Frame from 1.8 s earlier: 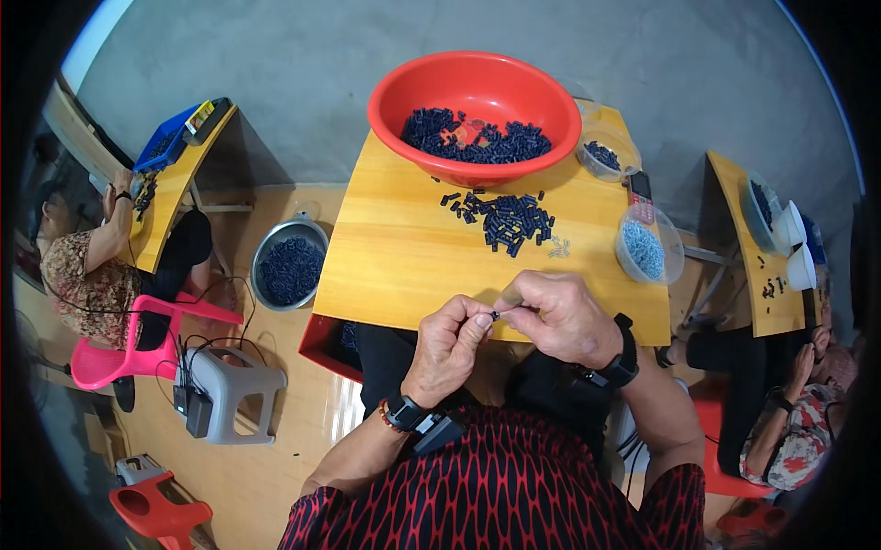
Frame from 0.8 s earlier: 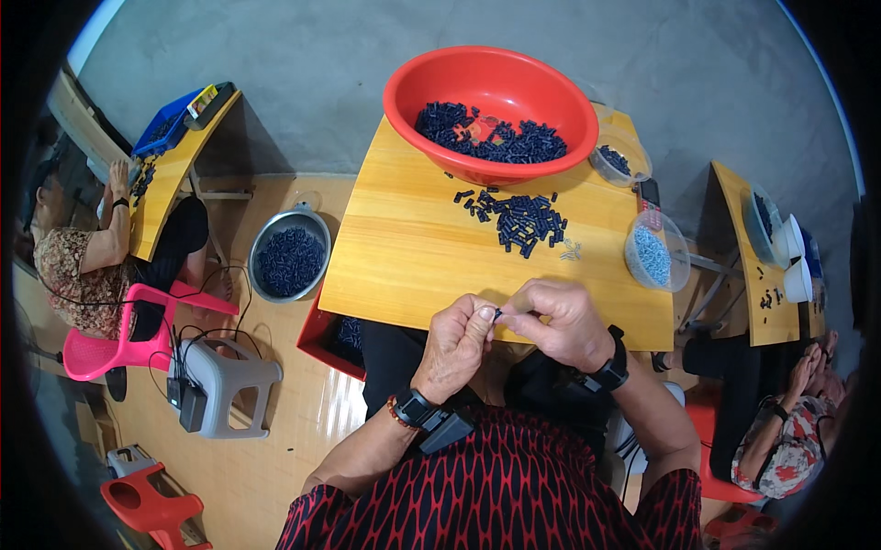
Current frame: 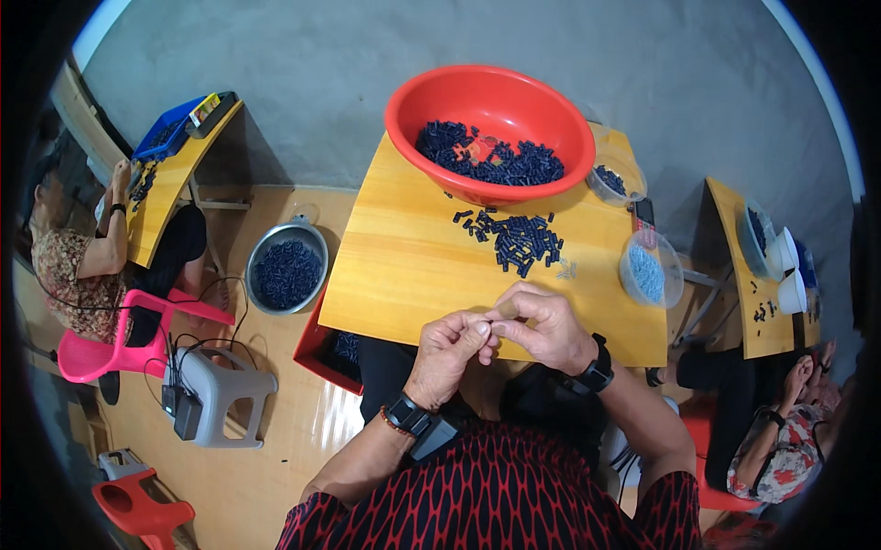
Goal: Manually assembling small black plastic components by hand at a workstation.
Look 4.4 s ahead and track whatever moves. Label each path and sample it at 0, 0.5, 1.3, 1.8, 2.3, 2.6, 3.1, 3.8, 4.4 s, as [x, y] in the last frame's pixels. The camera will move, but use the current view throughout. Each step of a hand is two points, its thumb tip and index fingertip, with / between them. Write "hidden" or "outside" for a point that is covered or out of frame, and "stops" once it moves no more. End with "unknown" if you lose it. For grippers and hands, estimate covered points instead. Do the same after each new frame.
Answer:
small dark plastic sleeve: [489, 324] [450, 300] [454, 299] [467, 304] [474, 310] [475, 312] [475, 311] [474, 312] [472, 319]
small dark plastic insert: hidden hidden [490, 240] [482, 301] [482, 309] [482, 311] [480, 310] [478, 312] hidden
left hand: [484, 319]/[492, 327] [445, 296]/[451, 293] [450, 297]/[456, 295] [462, 307]/[467, 304] [472, 313]/[474, 310] [473, 314]/[475, 312] [471, 311]/[476, 312] [471, 313]/[475, 312] [468, 316]/[473, 319]
right hand: [498, 327]/[498, 319] [492, 249]/[500, 246] [499, 245]/[504, 241] [496, 304]/[500, 299] [497, 313]/[502, 311] [494, 317]/[500, 312] [491, 308]/[491, 308] [488, 309]/[496, 311] [484, 321]/[487, 323]

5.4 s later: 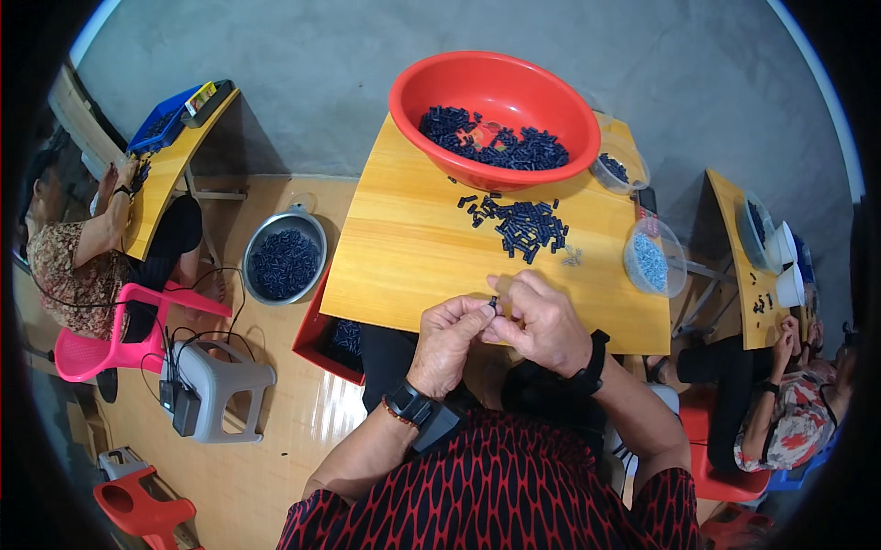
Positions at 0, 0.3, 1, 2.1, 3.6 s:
left hand: [485, 309]/[495, 309] [486, 311]/[494, 314] [494, 321]/[496, 324] [320, 272]/[296, 256] [466, 220]/[463, 185]
right hand: [495, 326]/[495, 296] [492, 329]/[499, 309] [497, 334]/[496, 308] [574, 320]/[574, 313] [560, 179]/[563, 159]

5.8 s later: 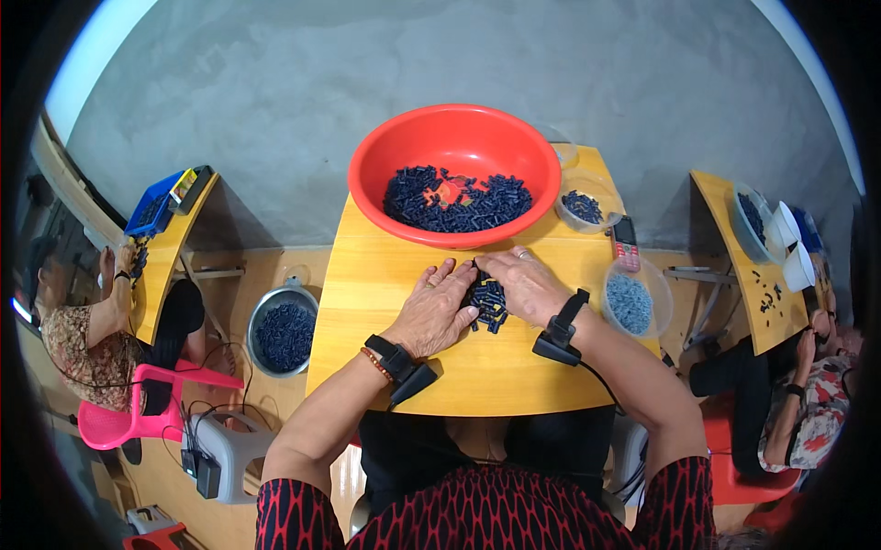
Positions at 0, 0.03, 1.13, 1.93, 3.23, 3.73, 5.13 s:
red plastic basin: [454, 176] [454, 176] [454, 176] [459, 187] [458, 195] stops
left hand: [469, 313]/[470, 269] [469, 313]/[469, 268] [455, 309]/[449, 268] [424, 313]/[428, 283] [418, 324]/[413, 314] stops
right hand: [504, 284]/[482, 263] [505, 282]/[482, 260] [499, 293]/[480, 276] [511, 261]/[498, 247] [540, 506]/[519, 508] [555, 327]/[559, 323] [553, 328]/[556, 321]

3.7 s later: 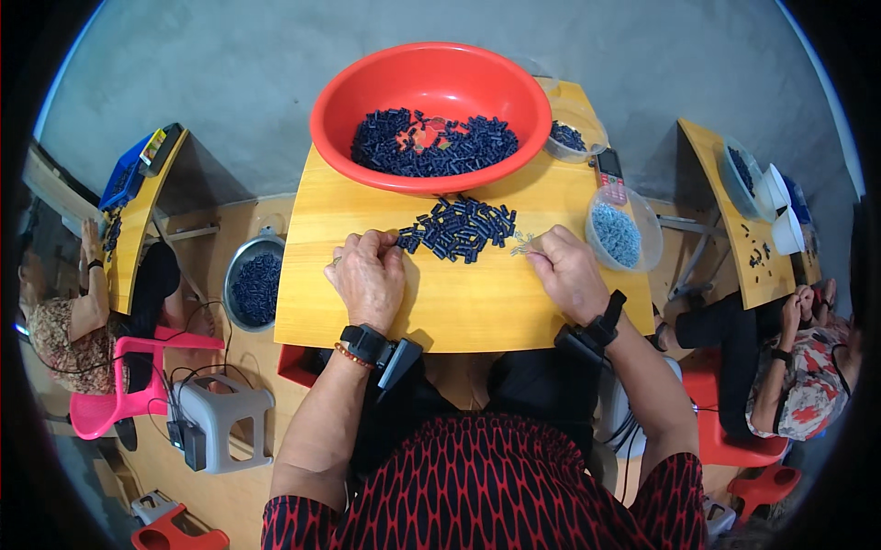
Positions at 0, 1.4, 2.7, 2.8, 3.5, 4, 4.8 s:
small dark plastic sleeve: hidden hidden [393, 272] [397, 278] [437, 317] [449, 326] [460, 334]
tiny metal spring: hidden hidden [479, 297] [472, 297] [443, 321] [455, 324] [465, 332]
left hand: [392, 253]/[389, 244] [394, 252]/[391, 248] [393, 279]/[389, 263] [400, 287]/[396, 269] [420, 315]/[424, 315] [434, 327]/[431, 324] [451, 339]/[442, 338]
right hand: [537, 258]/[541, 254] [534, 259]/[538, 252] [488, 304]/[484, 299] [484, 299]/[480, 295] [453, 321]/[450, 315] [463, 321]/[462, 317] [475, 338]/[473, 332]

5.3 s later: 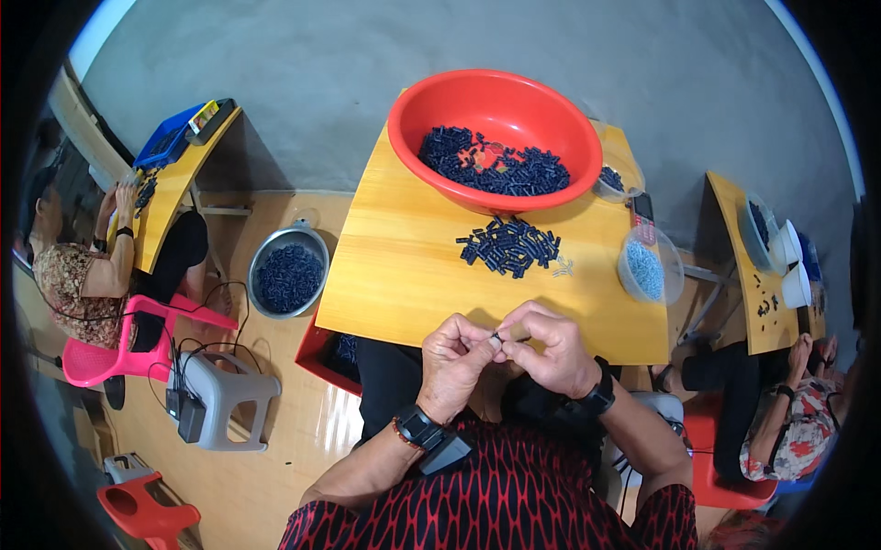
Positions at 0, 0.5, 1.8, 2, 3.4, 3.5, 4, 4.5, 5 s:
small dark plastic sleeve: [494, 335] [446, 299] [451, 296] [453, 298] [477, 311] [476, 310] [478, 315] [478, 311] [485, 317]
small dark plastic insert: hidden hidden hidden [468, 270] [483, 309] [481, 308] [481, 312] [480, 307] [487, 316]
left hand: [496, 339]/[486, 338] [450, 303]/[446, 292] [453, 300]/[449, 293] [456, 302]/[451, 297] [475, 316]/[474, 307] [475, 317]/[474, 308] [477, 320]/[476, 312] stops
right hand: [509, 343]/[508, 341] [490, 268]/[478, 259] [487, 256]/[486, 257] [478, 276]/[476, 265] [491, 312]/[489, 303] [491, 312]/[487, 303] [496, 311]/[489, 306] [489, 321]/[482, 301] [486, 333]/[483, 308]

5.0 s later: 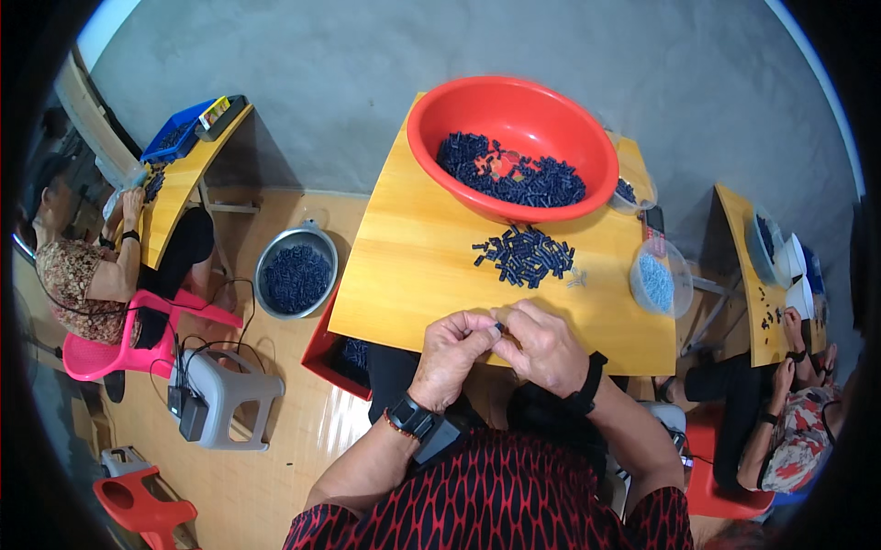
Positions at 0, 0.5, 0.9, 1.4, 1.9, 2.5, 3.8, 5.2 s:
small dark plastic sleeve: [498, 327] [504, 334] [503, 334] [502, 333] [503, 334] [506, 336] [507, 337] [516, 352]
small dark plastic insert: [501, 326] [505, 333] [505, 331] [505, 329] [507, 331] [510, 335] [509, 335] [519, 350]
left hand: [492, 329]/[494, 324] [502, 339]/[505, 342] [497, 342]/[497, 347] [483, 331]/[495, 333] [497, 338]/[498, 337] [503, 338]/[503, 339] [505, 340]/[498, 341] [516, 351]/[514, 357]
right hand: [499, 343]/[497, 319] [501, 350]/[504, 329] [495, 360]/[498, 332] [496, 348]/[514, 340] [507, 344]/[511, 330] [517, 330]/[515, 334] [518, 335]/[517, 340] [527, 357]/[541, 359]

